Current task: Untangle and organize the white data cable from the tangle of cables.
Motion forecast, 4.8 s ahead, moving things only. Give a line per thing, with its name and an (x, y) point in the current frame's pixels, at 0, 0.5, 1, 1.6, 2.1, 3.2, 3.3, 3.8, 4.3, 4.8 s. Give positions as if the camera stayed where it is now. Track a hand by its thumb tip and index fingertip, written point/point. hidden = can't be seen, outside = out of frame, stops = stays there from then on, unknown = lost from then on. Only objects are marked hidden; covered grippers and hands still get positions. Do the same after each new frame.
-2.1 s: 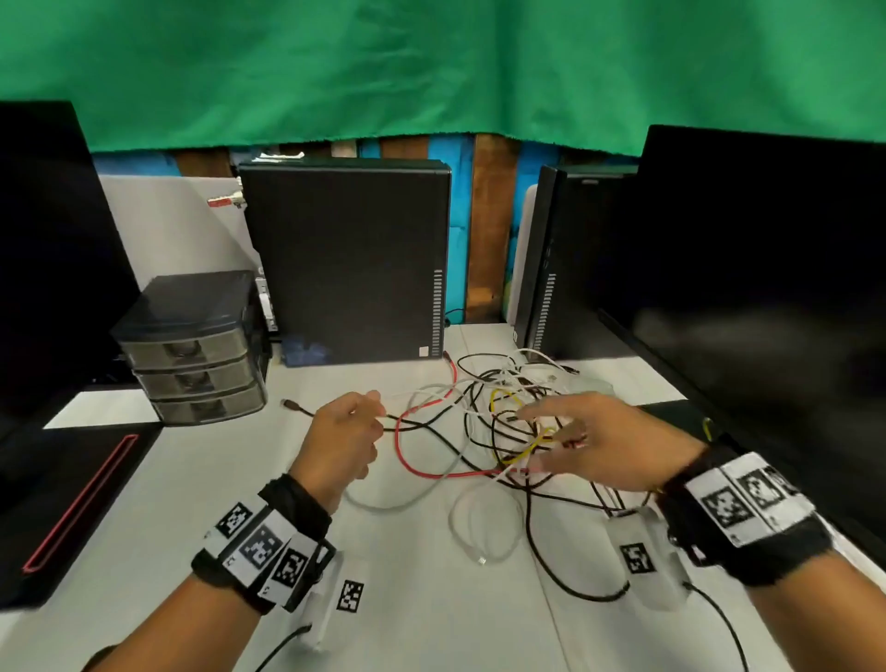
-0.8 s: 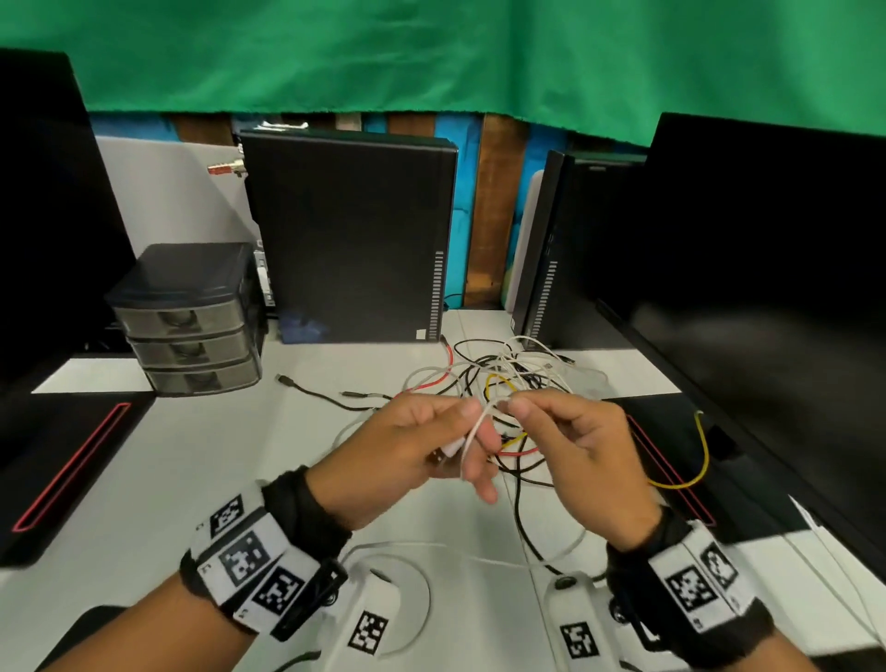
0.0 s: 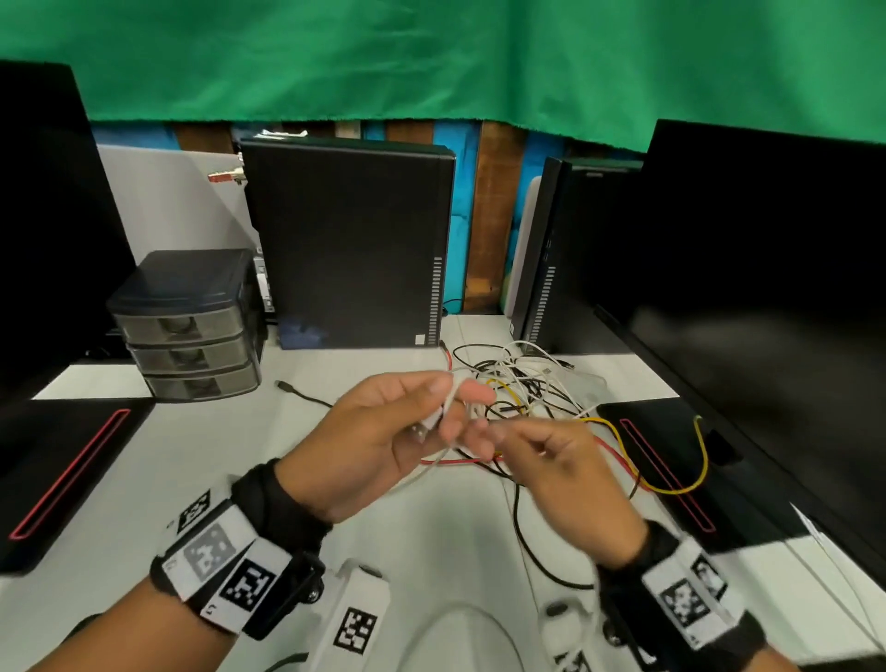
thin white data cable: (448, 407) (461, 438) (404, 419) (404, 349) (485, 420) (472, 446) (477, 482) (478, 463) stops
left hand: (447, 374)/(498, 394) (451, 412)/(456, 464) (414, 350)/(427, 405) (389, 324)/(442, 335) (467, 407)/(502, 454) (477, 387)/(451, 443) (483, 414)/(463, 465) (472, 402)/(477, 465) (475, 419)/(485, 456) (466, 394)/(486, 471)
right hand: (495, 430)/(477, 444) (489, 430)/(466, 455) (405, 520)/(402, 540) (421, 508)/(411, 537) (542, 388)/(518, 400) (498, 421)/(476, 365) (482, 427)/(446, 428) (491, 424)/(475, 454) (526, 388)/(524, 405) (511, 428)/(494, 456)

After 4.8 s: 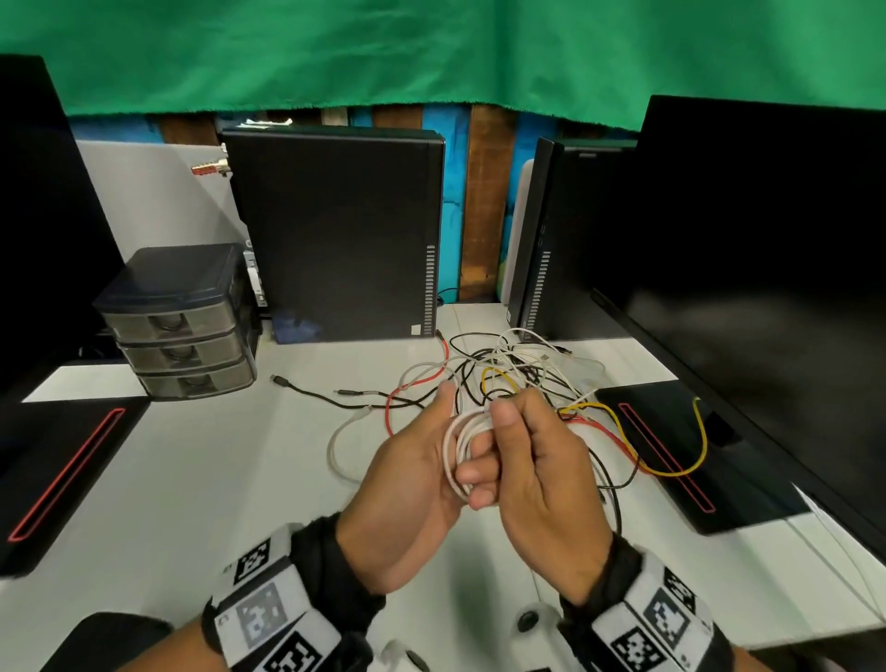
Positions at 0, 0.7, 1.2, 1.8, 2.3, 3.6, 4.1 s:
thin white data cable: (465, 448) (455, 431) (392, 367) (451, 428) (402, 381) (435, 411) (448, 409)
left hand: (456, 381)/(477, 458) (443, 370)/(437, 431) (365, 324)/(368, 365) (448, 380)/(462, 436) (385, 336)/(402, 374) (423, 370)/(413, 414) (425, 363)/(423, 425)
right hand: (503, 414)/(487, 442) (511, 386)/(504, 416) (426, 485)/(429, 506) (452, 466)/(451, 464) (449, 468)/(424, 471) (493, 412)/(493, 426) (497, 402)/(485, 419)

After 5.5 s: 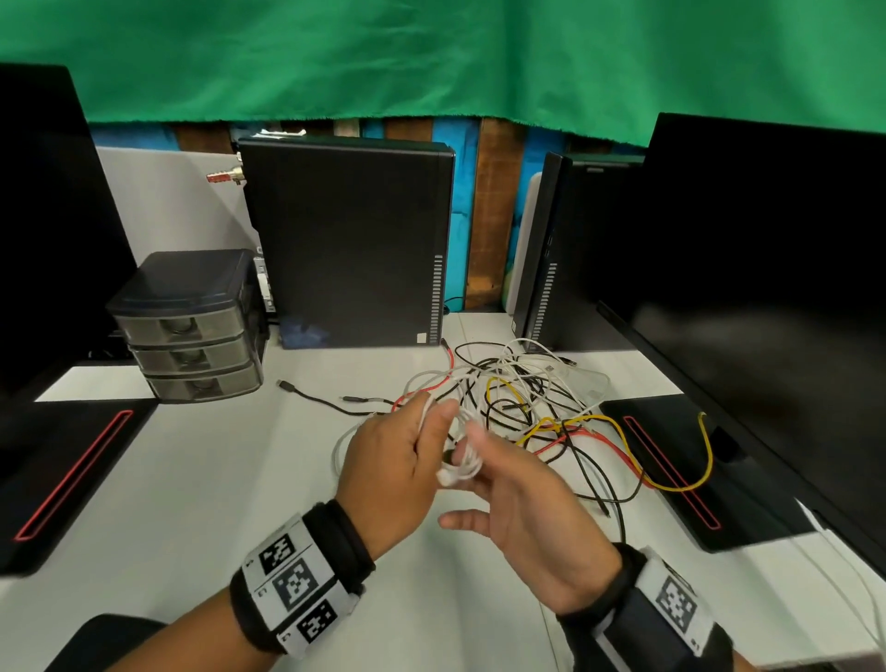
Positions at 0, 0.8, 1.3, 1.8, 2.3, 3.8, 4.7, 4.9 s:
thin white data cable: (457, 446) (441, 414) (405, 419) (412, 399) (444, 424) (481, 466) (447, 430) (462, 445)
left hand: (446, 406)/(440, 443) (445, 399)/(437, 441) (401, 374)/(381, 419) (395, 357)/(388, 403) (420, 372)/(422, 423) (477, 426)/(453, 464) (438, 394)/(439, 441) (463, 413)/(459, 449)
right hand: (464, 429)/(446, 458) (433, 481)/(429, 443) (413, 534)/(410, 529) (446, 474)/(463, 459) (476, 446)/(466, 465) (485, 429)/(452, 457) (459, 464)/(482, 423) (449, 479)/(453, 461)

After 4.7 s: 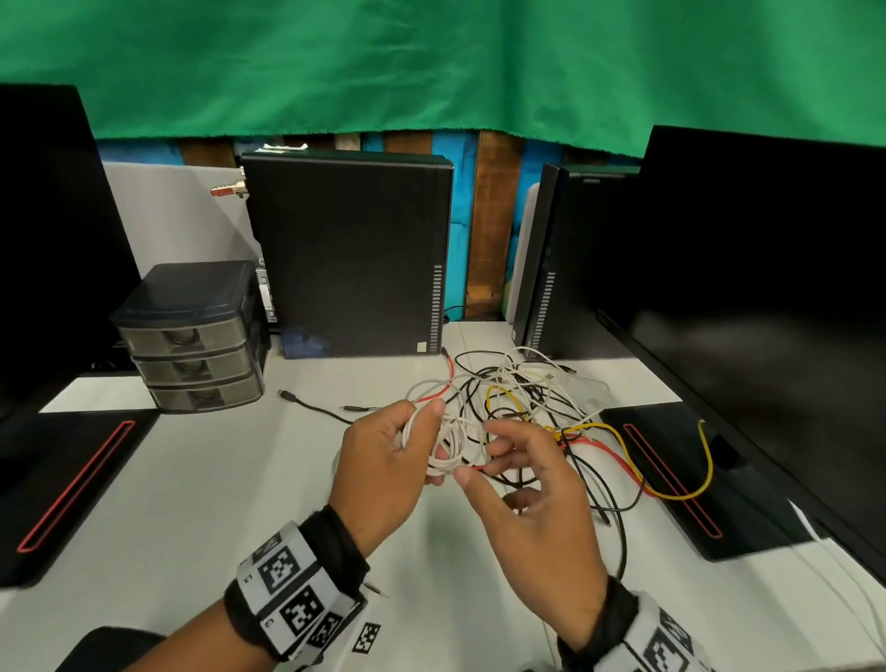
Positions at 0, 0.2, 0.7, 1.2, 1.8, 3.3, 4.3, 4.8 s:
thin white data cable: (446, 439) (462, 455) (448, 449) (447, 419) (472, 494) (467, 464) (423, 464) (300, 505)
left hand: (437, 404)/(438, 450) (461, 423)/(458, 458) (439, 403)/(437, 453) (423, 389)/(455, 402) (474, 426)/(488, 520) (474, 434)/(468, 441) (447, 473)/(459, 459) (283, 330)/(282, 323)
right hand: (458, 473)/(480, 432) (448, 489)/(452, 470) (430, 517)/(426, 517) (450, 499)/(434, 485) (469, 467)/(475, 462) (473, 474)/(462, 464) (452, 440)/(459, 446) (347, 486)/(349, 496)

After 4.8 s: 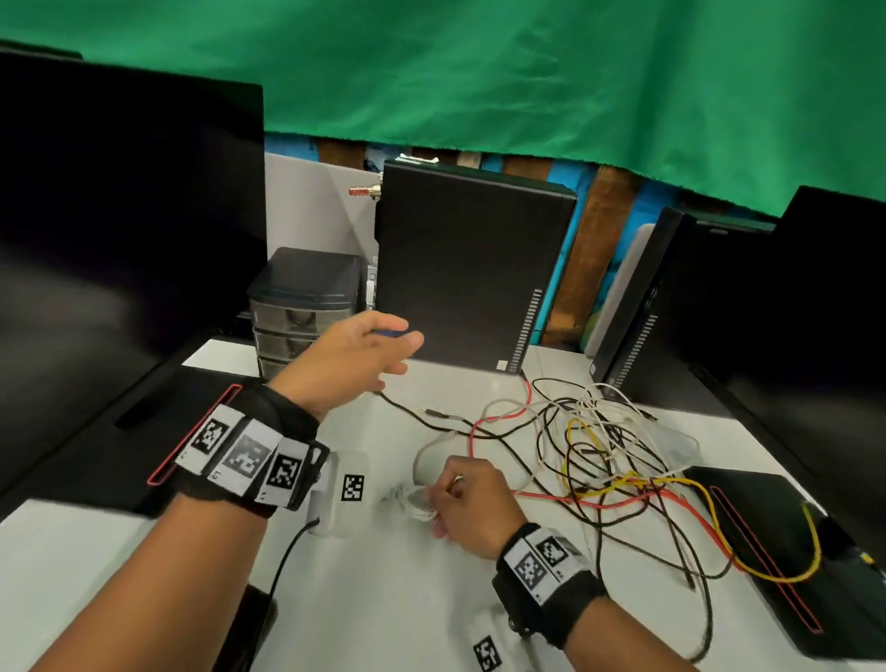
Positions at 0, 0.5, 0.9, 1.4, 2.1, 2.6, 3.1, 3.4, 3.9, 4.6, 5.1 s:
thin white data cable: (414, 502) (372, 456) stops
thicker grey-white cable: (419, 454) (419, 454) (477, 506) (558, 439) (520, 274) (499, 432) (516, 400) (561, 449) (523, 422) (460, 366) (565, 370)
tangle of multicoloured cables: (595, 464) (595, 464) (595, 464) (595, 464) (595, 464) (595, 464) (595, 464) (595, 464) (595, 464) (595, 464) (616, 476)
left hand: (420, 333)/(413, 325) (419, 357)/(419, 350) (456, 439)/(440, 423) (526, 438)/(539, 418) (422, 250)/(443, 300) (480, 336)/(501, 373) (506, 349)/(543, 354) (555, 393)/(577, 419) (514, 386)/(533, 426) (435, 301)/(472, 321) (537, 377)/(519, 430)
right hand: (435, 490)/(439, 501) (449, 502)/(462, 512) (570, 545)/(571, 556) (536, 531)/(527, 483) (616, 293)/(605, 282) (525, 462)/(506, 480) (504, 472)/(482, 487) (560, 458)/(556, 485) (563, 402)/(562, 411) (506, 468)/(479, 465) (594, 351)/(596, 360)

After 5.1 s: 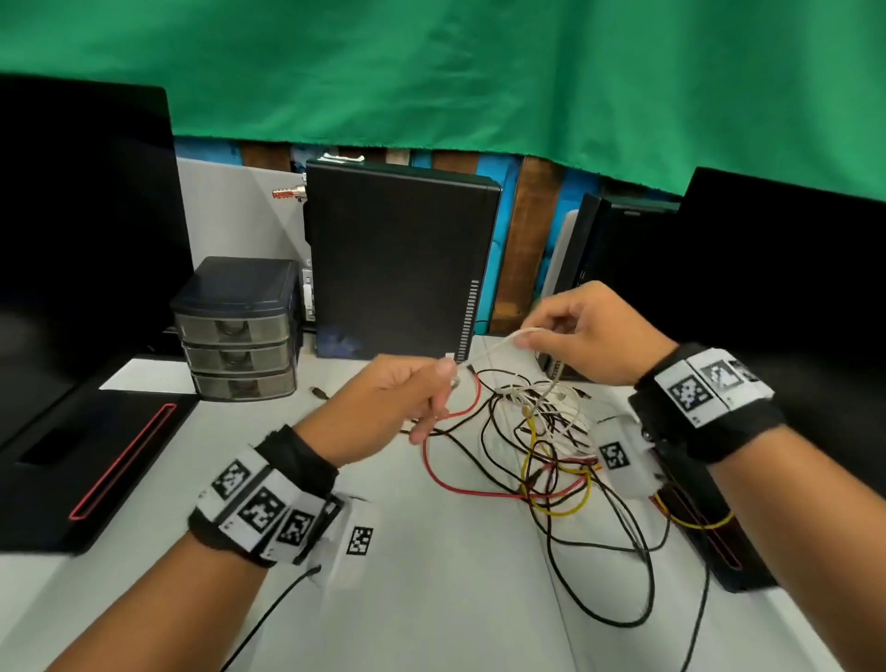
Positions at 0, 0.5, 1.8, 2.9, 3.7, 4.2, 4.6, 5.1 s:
thicker grey-white cable: (478, 353) (535, 292) (401, 353) (468, 398) (517, 464) (513, 457) (495, 429) (439, 432)
tangle of multicoloured cables: (547, 450) (588, 433) stops
left hand: (451, 363)/(441, 416) (443, 402)/(405, 440) (400, 316)/(430, 334) (457, 340)/(475, 412) (516, 400)/(493, 455) (511, 418)/(491, 454) (475, 377)/(466, 424) (435, 420)/(428, 440)
right hand: (514, 334)/(516, 342) (622, 197)/(617, 183) (440, 406)/(437, 428) (496, 372)/(468, 387) (562, 430)/(548, 432) (493, 473)/(488, 466) (509, 468)/(521, 425) (475, 428)/(473, 431)

